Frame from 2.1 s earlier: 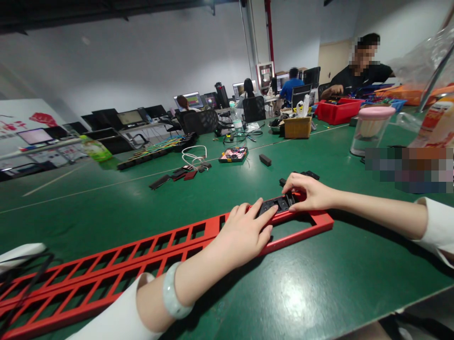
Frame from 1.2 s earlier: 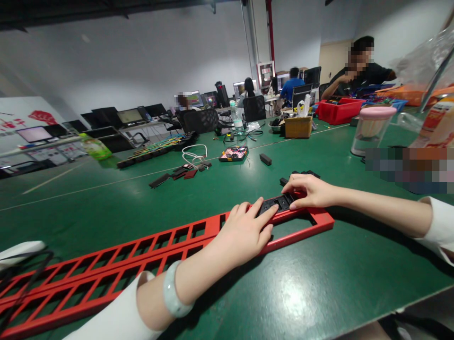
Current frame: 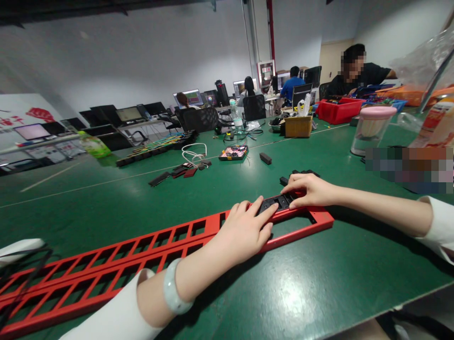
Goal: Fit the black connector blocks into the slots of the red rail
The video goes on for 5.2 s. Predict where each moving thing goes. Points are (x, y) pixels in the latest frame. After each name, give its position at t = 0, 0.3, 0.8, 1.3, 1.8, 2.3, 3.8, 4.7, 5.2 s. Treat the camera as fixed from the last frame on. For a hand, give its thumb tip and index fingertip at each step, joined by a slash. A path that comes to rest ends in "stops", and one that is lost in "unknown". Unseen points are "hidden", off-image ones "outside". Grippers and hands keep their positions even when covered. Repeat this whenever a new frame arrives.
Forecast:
black connector block: (284, 180) (284, 180) (284, 180) (284, 180) (284, 180) (284, 180) (285, 181) (272, 222) (270, 222)
left hand: (272, 226)/(278, 207) (272, 226)/(278, 207) (266, 223)/(259, 195) (264, 221)/(254, 202) (264, 221)/(255, 202) (263, 220)/(255, 201) (264, 220)/(256, 204) (256, 222)/(256, 205) (257, 222)/(257, 204)
right hand: (291, 209)/(282, 195) (291, 209)/(282, 196) (291, 203)/(282, 195) (291, 207)/(281, 199) (291, 208)/(285, 202) (291, 207)/(284, 201) (286, 187)/(278, 175) (275, 239)/(260, 215) (275, 237)/(260, 213)

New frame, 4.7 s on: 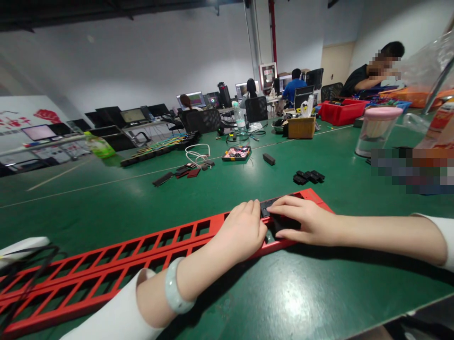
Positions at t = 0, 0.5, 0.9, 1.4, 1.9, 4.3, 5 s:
black connector block: (279, 221) (277, 221) (278, 224) (278, 214) (279, 216) (278, 226) (275, 231)
left hand: (262, 221)/(261, 205) (262, 221)/(262, 204) (262, 219)/(261, 204) (272, 228)/(272, 230) (272, 228)/(274, 231) (304, 304)/(311, 286) (287, 269)/(276, 243)
right hand: (282, 239)/(266, 214) (282, 237)/(267, 212) (282, 240)/(267, 217) (281, 225)/(271, 207) (281, 219)/(271, 203) (283, 238)/(268, 214) (280, 245)/(265, 224)

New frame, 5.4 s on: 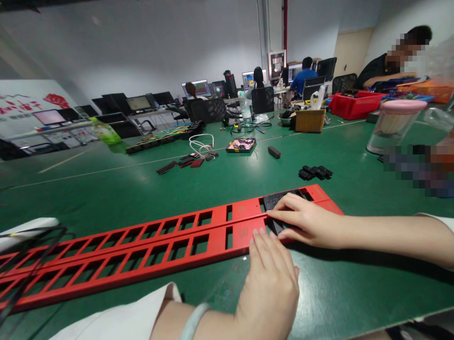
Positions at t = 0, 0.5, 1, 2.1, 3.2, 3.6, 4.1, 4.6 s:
black connector block: (304, 175) (304, 175) (304, 175) (304, 175) (304, 167) (287, 214) (285, 216) (284, 219)
right hand: (280, 241)/(267, 220) (280, 239)/(268, 219) (277, 239)/(267, 219) (281, 259)/(274, 231) (305, 172)/(292, 165) (291, 231)/(278, 208) (283, 237)/(277, 212) (285, 238)/(279, 213)

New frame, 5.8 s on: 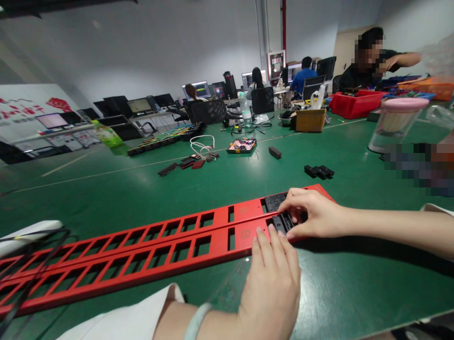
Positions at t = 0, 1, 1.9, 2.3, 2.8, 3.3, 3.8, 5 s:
black connector block: (310, 171) (310, 171) (310, 171) (310, 170) (311, 170) (310, 171) (310, 169) (298, 218)
left hand: (292, 267)/(285, 240) (293, 267)/(285, 238) (292, 268)/(285, 240) (291, 268)/(285, 237) (290, 269)/(285, 237) (291, 268)/(285, 237) (292, 269)/(286, 237) (295, 268)/(298, 235)
right hand: (287, 241)/(279, 217) (289, 233)/(284, 225) (292, 241)/(291, 237) (306, 181)/(291, 172) (317, 176)/(303, 167) (313, 176)/(301, 170) (310, 173)/(299, 165) (300, 236)/(295, 215)

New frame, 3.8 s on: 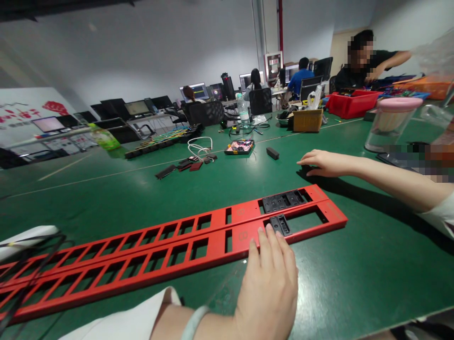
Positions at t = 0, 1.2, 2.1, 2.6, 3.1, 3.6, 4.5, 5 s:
black connector block: (307, 170) (294, 219) stops
left hand: (290, 271)/(284, 238) (293, 269)/(296, 237) (293, 269)/(296, 236) (293, 269)/(296, 236) (293, 270)/(296, 237) (292, 270)/(296, 237) (293, 269)/(298, 235) (292, 270)/(299, 236)
right hand: (307, 174)/(297, 166) (297, 237)/(292, 216) (297, 239)/(296, 220) (298, 239)/(289, 218) (298, 241)/(293, 217) (300, 244)/(297, 220) (303, 239)/(285, 216) (300, 227)/(285, 214)

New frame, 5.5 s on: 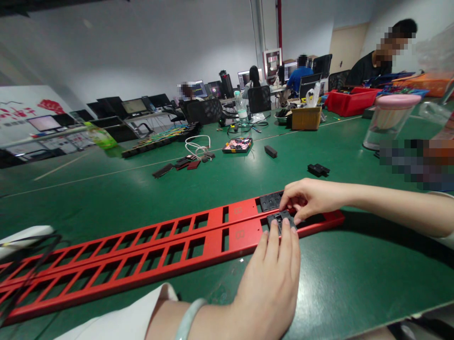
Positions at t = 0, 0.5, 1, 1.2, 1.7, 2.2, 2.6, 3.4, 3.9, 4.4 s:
black connector block: (314, 170) (314, 170) (314, 170) (313, 171) (309, 169) (298, 213) (296, 215) stops
right hand: (295, 227)/(283, 213) (314, 172)/(300, 164) (325, 173)/(308, 164) (323, 175)/(307, 166) (313, 175)/(302, 164) (310, 226)/(290, 208) (308, 229)/(292, 211) (304, 233)/(292, 212) (303, 236)/(296, 213) (304, 226)/(296, 213)

